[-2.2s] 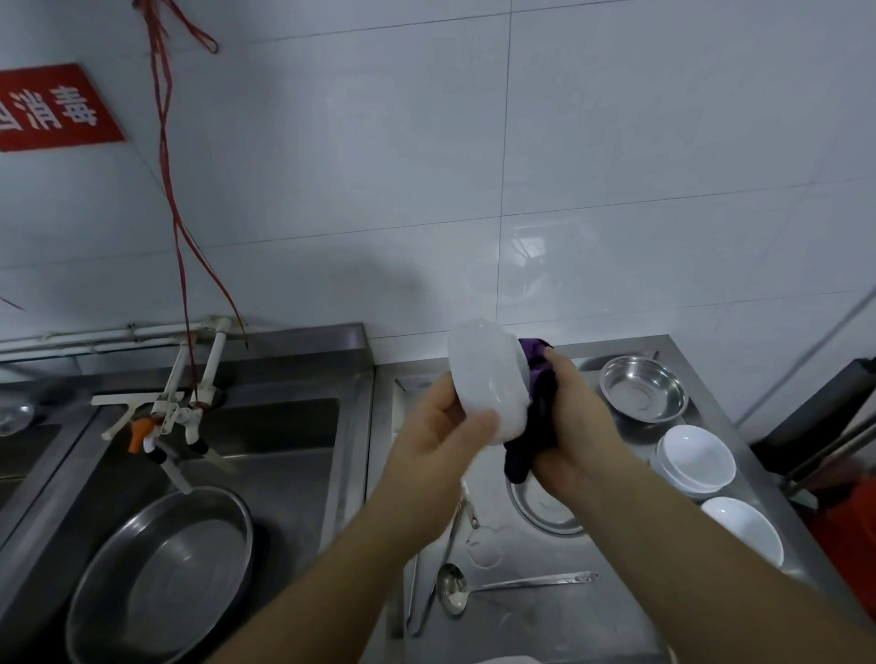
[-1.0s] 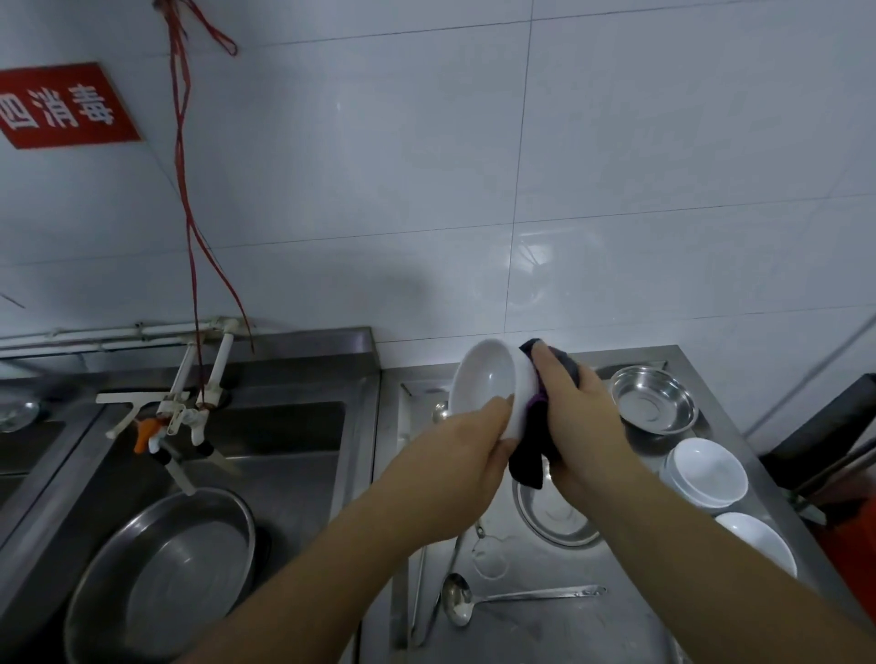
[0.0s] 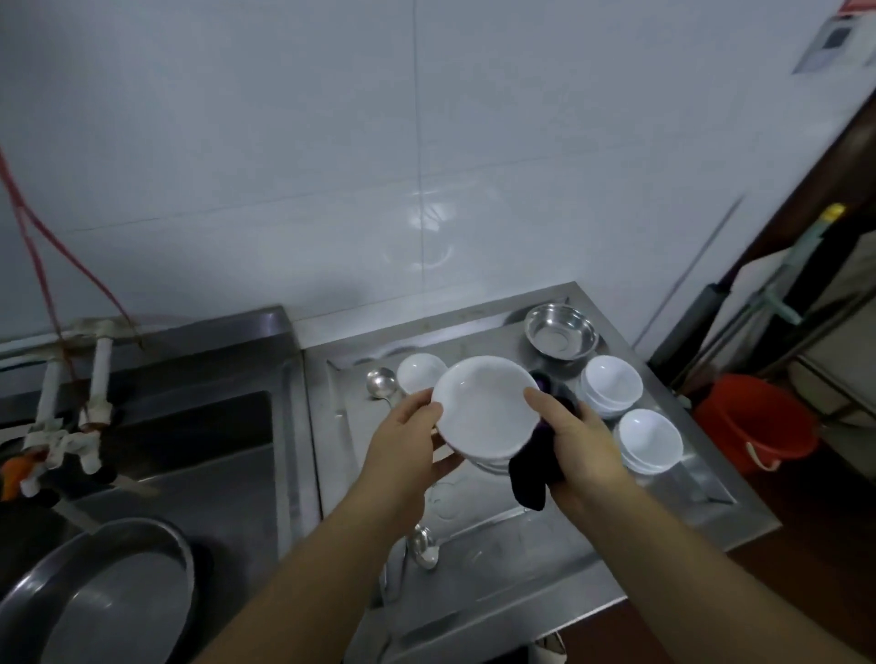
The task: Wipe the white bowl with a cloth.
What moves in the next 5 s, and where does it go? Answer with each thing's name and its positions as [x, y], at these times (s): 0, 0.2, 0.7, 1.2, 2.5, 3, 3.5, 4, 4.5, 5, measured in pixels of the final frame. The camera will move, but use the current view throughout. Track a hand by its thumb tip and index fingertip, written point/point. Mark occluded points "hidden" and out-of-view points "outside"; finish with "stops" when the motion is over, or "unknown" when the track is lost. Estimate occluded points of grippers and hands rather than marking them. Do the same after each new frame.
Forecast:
white bowl: [486, 407] [556, 429] [816, 519] [835, 504] [656, 425] stops
purple and black cloth: [539, 449] [617, 463] outside outside [686, 408] [703, 404] [708, 422] [609, 595] [527, 584] [479, 462]
left hand: [434, 404]/[439, 388] [506, 423]/[517, 401] [758, 503]/[771, 485] [786, 489]/[779, 477] [629, 438]/[634, 427] [639, 441]/[622, 440] [653, 506]/[624, 498] outside outside [424, 537]/[413, 535]
right hand: [526, 393]/[537, 390] [598, 425]/[611, 424] [873, 527]/[873, 517] outside [681, 418]/[683, 405] [701, 416]/[703, 402] [714, 441]/[713, 422] [630, 622]/[622, 600] [548, 604]/[539, 588] [492, 476]/[483, 462]

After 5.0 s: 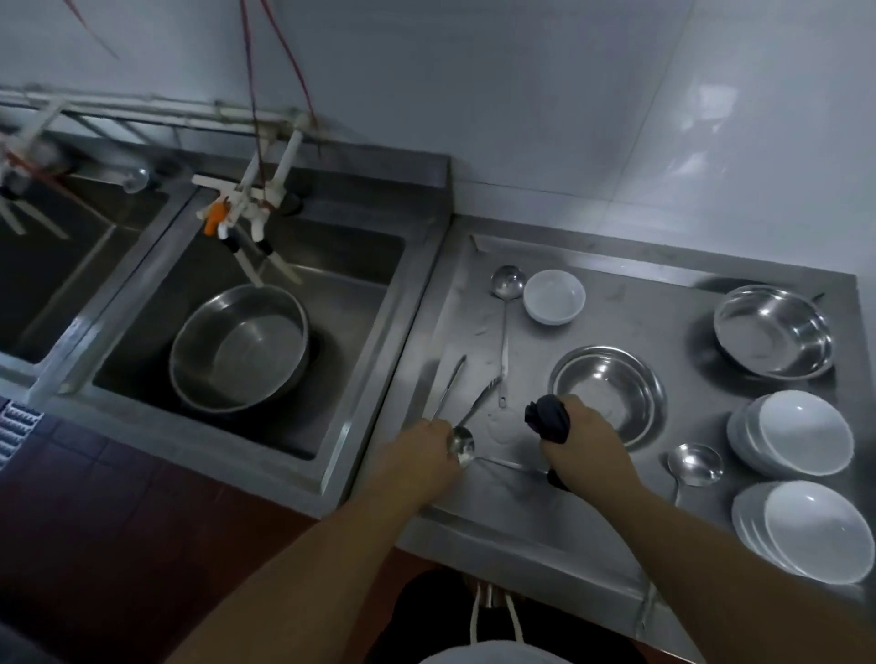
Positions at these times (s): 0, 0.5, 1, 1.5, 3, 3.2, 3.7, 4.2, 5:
white bowl: [553, 297] [553, 297] [553, 297] [538, 319] [454, 300] [448, 288] [447, 295] [458, 296] [470, 292]
purple and black cloth: [547, 420] [556, 375] [555, 394] [562, 384] [492, 294] [520, 389] [480, 382] [491, 315] [516, 314]
left hand: [452, 448]/[446, 440] [499, 342]/[495, 338] [528, 300]/[517, 304] [519, 316]/[513, 320] [447, 268]/[497, 266] [439, 272]/[475, 242] [443, 295]/[503, 274] [449, 269]/[489, 238] [477, 280]/[495, 242]
right hand: [552, 442]/[552, 423] [551, 389]/[558, 375] [545, 406]/[556, 390] [543, 383]/[565, 372] [474, 288]/[451, 254] [464, 287]/[462, 302] [464, 295]/[418, 317] [481, 277]/[464, 255] [513, 252]/[495, 256]

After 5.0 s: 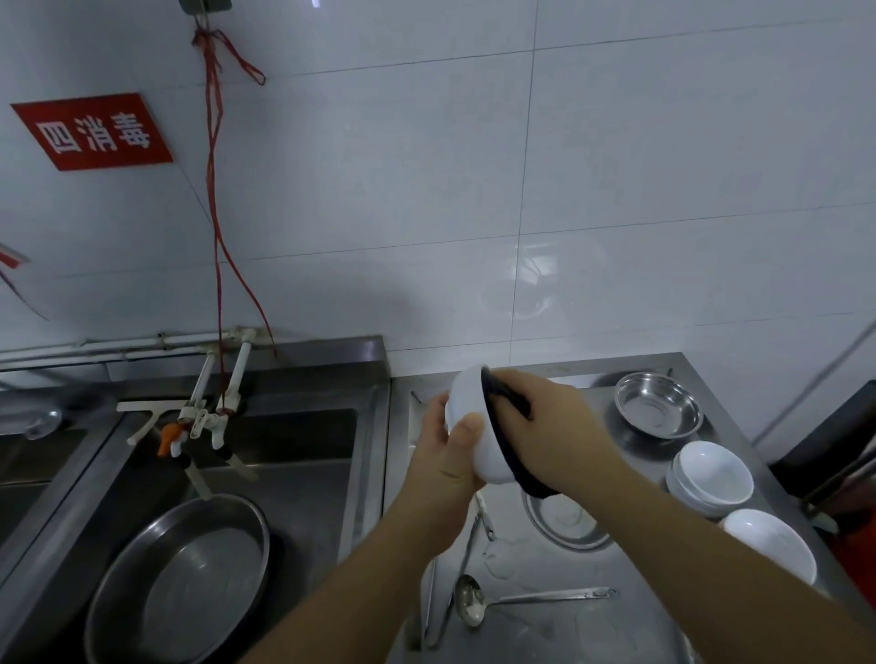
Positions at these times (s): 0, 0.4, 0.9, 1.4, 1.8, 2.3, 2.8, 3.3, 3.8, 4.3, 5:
white bowl: [476, 424] [481, 418] [496, 397] [474, 388] [466, 403] [500, 437] [508, 393] [493, 406] [507, 395] [507, 383] [492, 401]
purple and black cloth: [509, 431] [531, 461] [541, 448] [524, 474] [539, 399] [508, 364] [545, 413] [537, 383] [542, 417] [529, 433] [531, 416]
left hand: [493, 412]/[476, 388] [505, 437]/[473, 371] [454, 418]/[485, 433] [429, 375]/[449, 369] [461, 399]/[469, 390] [491, 429]/[508, 408] [504, 404]/[511, 380] [472, 378]/[487, 360] [512, 409]/[521, 367] [505, 400]/[513, 384] [508, 445]/[496, 447]
right hand: [494, 392]/[482, 397] [494, 379]/[470, 408] [533, 369]/[498, 378] [519, 404]/[491, 421] [533, 368]/[534, 361] [509, 355]/[497, 337] [535, 362]/[501, 369] [534, 339]/[512, 351] [544, 363]/[515, 375] [523, 383]/[497, 386] [531, 378]/[521, 373]

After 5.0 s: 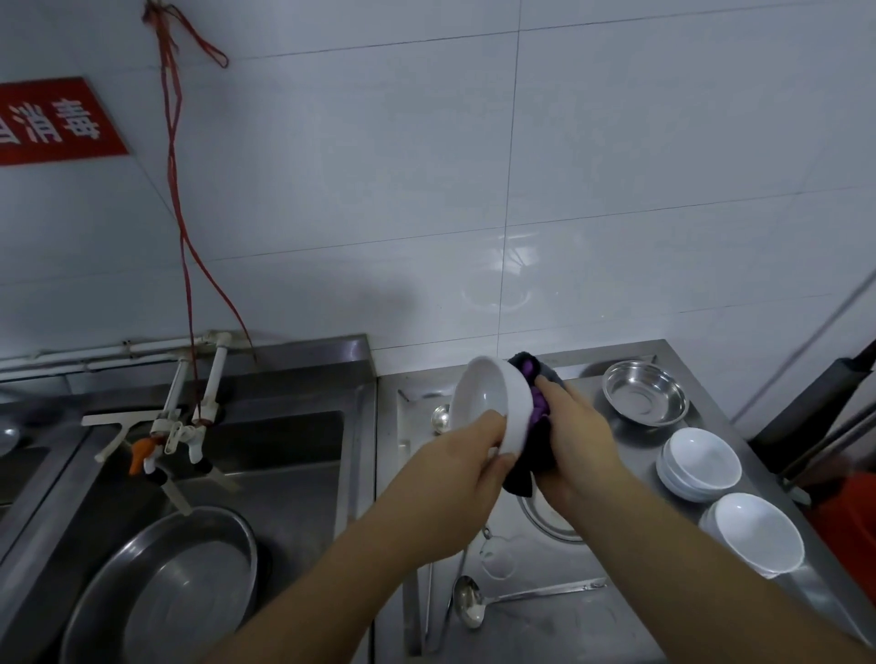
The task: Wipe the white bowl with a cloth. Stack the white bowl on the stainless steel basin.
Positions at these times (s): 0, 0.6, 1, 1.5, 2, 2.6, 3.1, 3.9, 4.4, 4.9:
white bowl: [491, 404] [486, 406] [536, 455] [738, 535] outside [801, 529] [765, 522] stops
purple and black cloth: [532, 418] [533, 459] [574, 526] [783, 570] outside [830, 554] [777, 531] [792, 626] [772, 650] [784, 663]
left hand: [513, 452]/[502, 456] [506, 453]/[513, 437] [486, 449]/[504, 442] [686, 522]/[692, 508] [844, 604]/[854, 596] [755, 525]/[750, 518] [730, 530]/[730, 518] [706, 557]/[702, 551] [716, 577]/[708, 568] [705, 513]/[718, 530]
right hand: [531, 379]/[520, 374] [517, 391]/[512, 396] [577, 445]/[564, 444] [794, 547]/[811, 534] outside [851, 534]/[871, 515] [807, 521]/[809, 499] [837, 613]/[826, 595] [816, 608]/[800, 592] [780, 503]/[764, 512]

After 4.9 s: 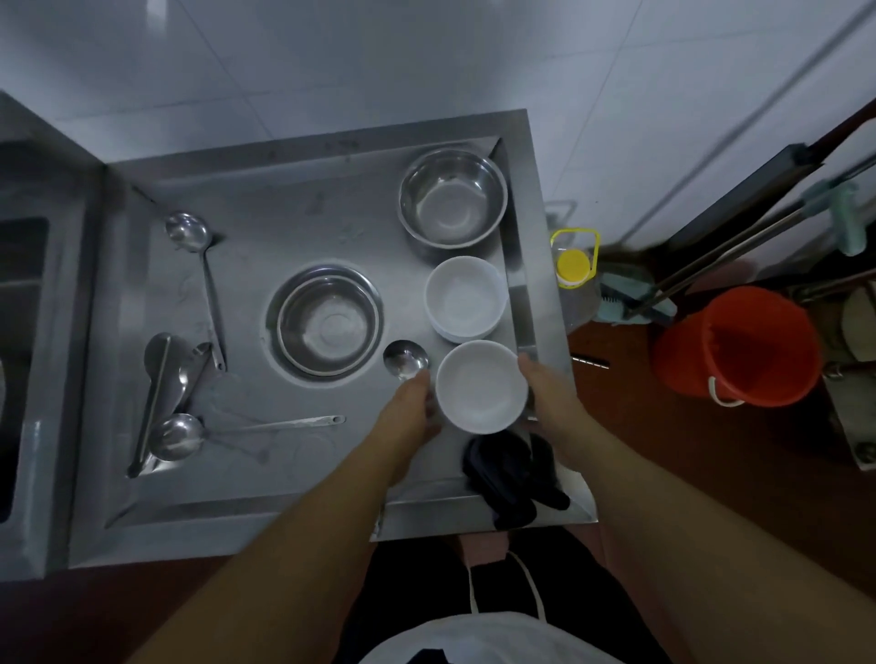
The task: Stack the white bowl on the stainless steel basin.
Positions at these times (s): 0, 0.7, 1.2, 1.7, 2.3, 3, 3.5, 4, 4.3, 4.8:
white bowl: [480, 387] [491, 382] [474, 228] [452, 148] [447, 159] [446, 152] [446, 152] hidden hidden hidden
stack of white bowls: [480, 390] [489, 386] [471, 240] [454, 171] [450, 183] [446, 195] stops
stack of white bowls: [465, 297] [465, 297] [465, 297] [465, 297] [465, 297] [465, 298] [467, 291] [443, 128] [442, 108] [440, 123]
left hand: [426, 367]/[441, 383] [443, 363]/[463, 372] [415, 203]/[434, 237] [417, 125]/[437, 167] [410, 145]/[426, 176] [419, 283]/[433, 292] [424, 272]/[442, 283] [389, 115]/[407, 131] [392, 87]/[408, 106] [394, 104]/[411, 124]
right hand: [518, 359]/[504, 365] [524, 350]/[511, 360] [511, 190]/[494, 222] [481, 116]/[471, 153] [473, 132]/[465, 162] [501, 280]/[487, 291] [506, 279]/[491, 287] [492, 90]/[482, 124] [489, 67]/[480, 115] [484, 87]/[474, 125]

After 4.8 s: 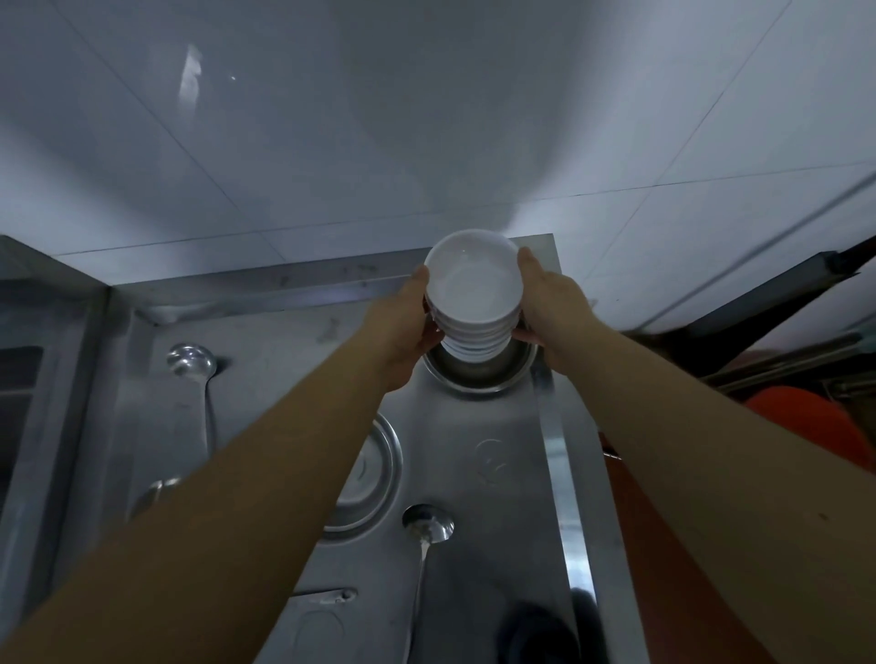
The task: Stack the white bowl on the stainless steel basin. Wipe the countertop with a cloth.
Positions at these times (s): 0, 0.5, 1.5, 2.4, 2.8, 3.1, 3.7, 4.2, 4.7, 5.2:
purple and black cloth: [538, 637] [538, 637] [527, 639] [551, 628] [553, 630] [555, 626] [504, 623] [532, 548] [446, 626] [502, 570]
stack of white bowls: [474, 286] [471, 312] stops
steel ladle: [422, 564] [422, 564] [420, 571] [255, 606] [253, 604] [249, 605] [242, 596] stops
left hand: [424, 268]/[441, 285] [411, 386]/[416, 396] [411, 641]/[402, 631] outside outside/[234, 660] outside [351, 635]/[356, 598] [359, 617]/[365, 588] [325, 578]/[335, 556] [351, 576]/[359, 554]
right hand: [522, 250]/[509, 280] [537, 380]/[530, 401] [524, 654]/[530, 628] [514, 646]/[535, 612] [511, 652]/[539, 618] outside/[542, 641] outside/[499, 614] [510, 568]/[516, 525] [429, 655]/[399, 613] [490, 611]/[487, 548]

